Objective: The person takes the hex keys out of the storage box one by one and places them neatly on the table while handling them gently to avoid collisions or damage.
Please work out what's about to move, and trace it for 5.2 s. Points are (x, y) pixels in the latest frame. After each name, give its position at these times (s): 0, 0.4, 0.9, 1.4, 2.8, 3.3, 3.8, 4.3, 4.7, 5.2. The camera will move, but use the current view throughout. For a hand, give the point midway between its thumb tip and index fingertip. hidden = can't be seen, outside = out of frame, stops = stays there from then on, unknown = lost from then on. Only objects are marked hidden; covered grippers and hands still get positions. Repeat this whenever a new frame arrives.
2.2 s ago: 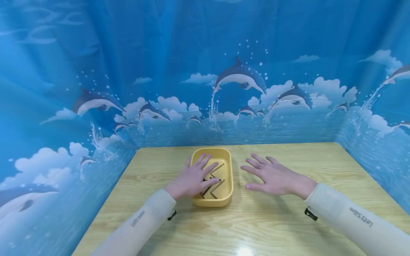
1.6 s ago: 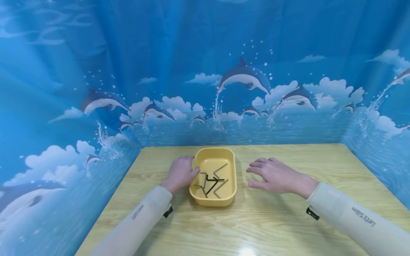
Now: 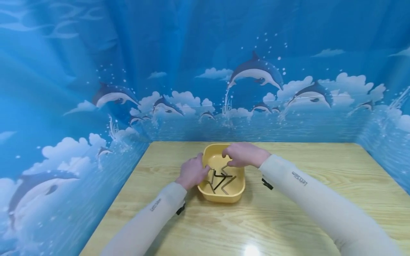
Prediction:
silver hex key: (226, 167) (226, 167) (226, 167) (223, 169) (222, 169) (224, 166) (229, 161) (238, 160) (252, 165) (269, 171)
right hand: (224, 162) (220, 161) (225, 164) (225, 163) (224, 164) (224, 161) (227, 159) (234, 159) (247, 163) (264, 169)

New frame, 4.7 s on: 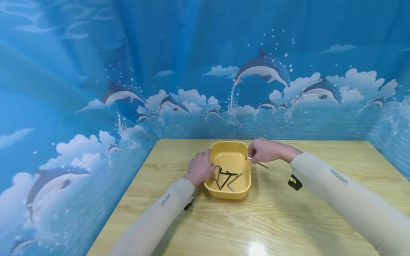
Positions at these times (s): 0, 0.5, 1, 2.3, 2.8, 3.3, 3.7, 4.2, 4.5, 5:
silver hex key: (258, 163) (275, 168) (268, 169) (264, 173) (266, 175) (261, 173) (259, 171) stops
right hand: (252, 161) (270, 167) (272, 168) (272, 175) (268, 174) (262, 172) (261, 170) (261, 169) stops

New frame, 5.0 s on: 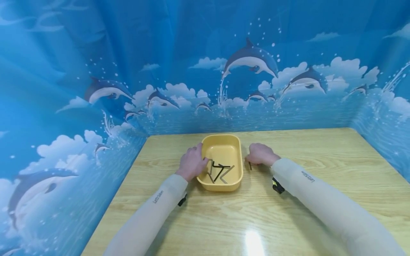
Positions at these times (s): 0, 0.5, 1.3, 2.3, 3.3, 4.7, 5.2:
black hex key: (220, 166) (220, 166) (220, 166) (219, 166) (224, 161) (247, 154) (259, 157)
right hand: (250, 161) (242, 150) (220, 156) (216, 165) (218, 160) (245, 152) (258, 154)

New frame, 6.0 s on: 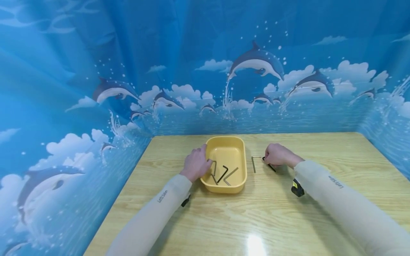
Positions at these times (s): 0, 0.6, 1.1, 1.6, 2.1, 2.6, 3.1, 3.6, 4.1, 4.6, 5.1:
black hex key: (269, 164) (269, 165) (267, 165) (265, 164) (264, 164) (264, 164) (265, 164) (265, 165) (262, 159) stops
right hand: (267, 163) (268, 163) (267, 164) (266, 164) (266, 163) (266, 163) (266, 163) (265, 161) (255, 155) (234, 152) (222, 154)

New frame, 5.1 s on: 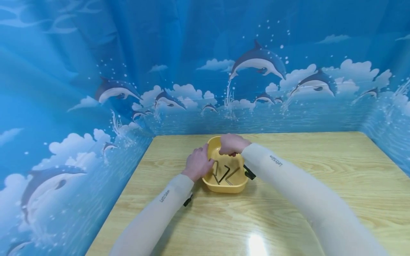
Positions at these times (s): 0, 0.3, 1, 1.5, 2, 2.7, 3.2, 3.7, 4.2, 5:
silver hex key: (217, 167) (217, 167) (217, 167) (217, 166) (218, 168) (219, 167) (219, 164) (225, 160) (234, 152) (262, 156)
right hand: (224, 154) (220, 157) (216, 160) (218, 162) (216, 161) (222, 160) (223, 157) (224, 158) (232, 149) (259, 151)

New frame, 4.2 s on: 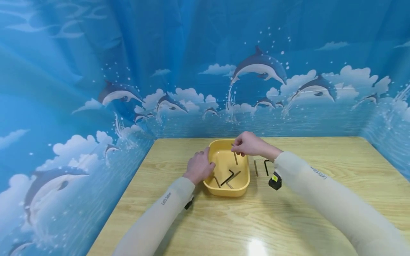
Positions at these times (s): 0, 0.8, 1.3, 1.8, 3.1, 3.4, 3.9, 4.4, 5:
silver hex key: (235, 155) (263, 159) (274, 164) (278, 169) (278, 171) (277, 170) (274, 167) stops
right hand: (234, 152) (260, 154) (271, 159) (277, 164) (280, 170) (280, 171) (278, 168) stops

